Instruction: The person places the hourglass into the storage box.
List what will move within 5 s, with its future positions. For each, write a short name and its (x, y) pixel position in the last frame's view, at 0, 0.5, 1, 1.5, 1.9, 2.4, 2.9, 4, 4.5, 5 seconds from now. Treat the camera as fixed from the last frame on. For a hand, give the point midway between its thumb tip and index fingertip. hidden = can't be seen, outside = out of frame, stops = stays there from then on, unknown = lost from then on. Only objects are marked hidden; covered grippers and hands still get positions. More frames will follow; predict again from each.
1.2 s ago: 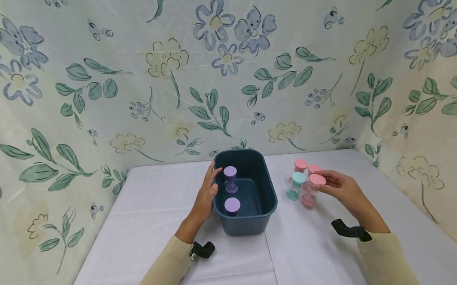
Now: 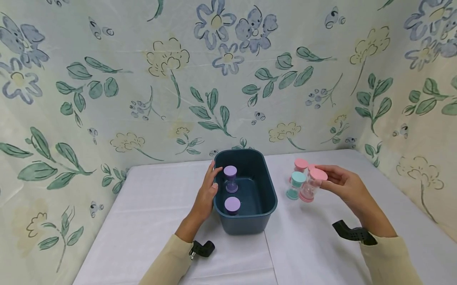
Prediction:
pink hourglass: (312, 185) (311, 183) (308, 182) (306, 182) (302, 179) (300, 173) (292, 166) (259, 167) (246, 171) (236, 174)
right hand: (320, 175) (320, 174) (318, 173) (317, 172) (313, 170) (310, 162) (302, 154) (266, 155) (252, 159) (240, 164)

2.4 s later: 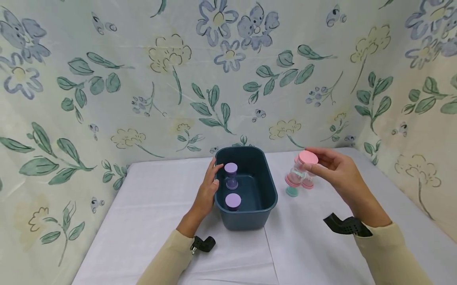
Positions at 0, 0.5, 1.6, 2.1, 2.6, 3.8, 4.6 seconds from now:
pink hourglass: (301, 169) (293, 163) (260, 163) (248, 167) (238, 171) (231, 180) (232, 184)
right hand: (311, 159) (303, 151) (267, 152) (253, 155) (242, 160) (233, 172) (234, 176)

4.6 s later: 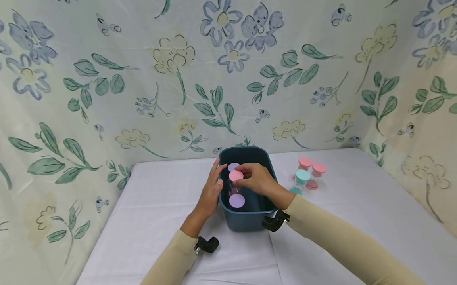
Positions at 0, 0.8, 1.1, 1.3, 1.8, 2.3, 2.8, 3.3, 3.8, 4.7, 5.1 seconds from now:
right hand: (238, 176) (237, 182) (236, 183) (236, 182) (236, 178) (238, 176) (241, 170) (249, 168) (258, 163) (278, 161) (293, 157)

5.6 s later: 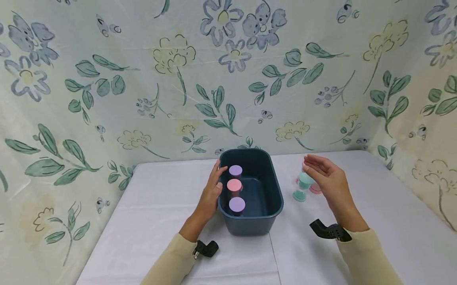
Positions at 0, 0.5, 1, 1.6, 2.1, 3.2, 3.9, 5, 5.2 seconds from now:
right hand: (310, 161) (313, 164) (309, 168) (310, 170) (307, 176) (305, 178) (303, 177) (307, 169) (308, 168)

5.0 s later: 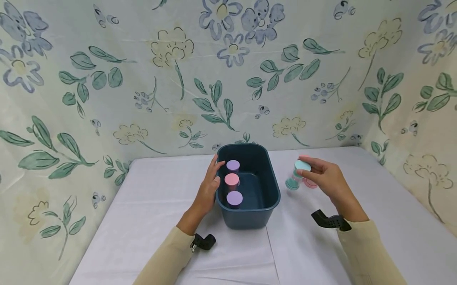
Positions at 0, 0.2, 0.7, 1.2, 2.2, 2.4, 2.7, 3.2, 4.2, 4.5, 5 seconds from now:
teal hourglass: (297, 175) (298, 175) (297, 172) (294, 168) (285, 164) (281, 164) (275, 166) (265, 176) (255, 185) (254, 185) (252, 189)
right hand: (304, 163) (305, 163) (304, 161) (303, 156) (297, 153) (293, 153) (285, 156) (270, 164) (256, 174) (254, 177) (251, 182)

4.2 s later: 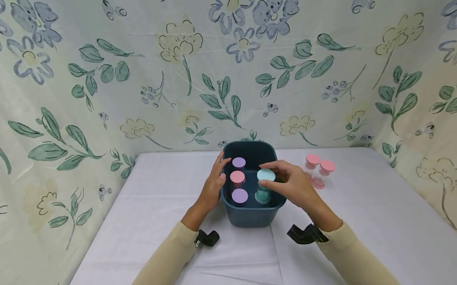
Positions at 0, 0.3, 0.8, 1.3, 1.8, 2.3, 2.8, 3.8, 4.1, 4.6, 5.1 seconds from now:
teal hourglass: (264, 186) (263, 187) (260, 190) (259, 192) (259, 196) (259, 198) stops
right hand: (265, 175) (262, 177) (260, 183) (258, 185) (257, 189) (257, 193) (258, 195) (257, 192) (256, 191) (258, 186) (275, 171)

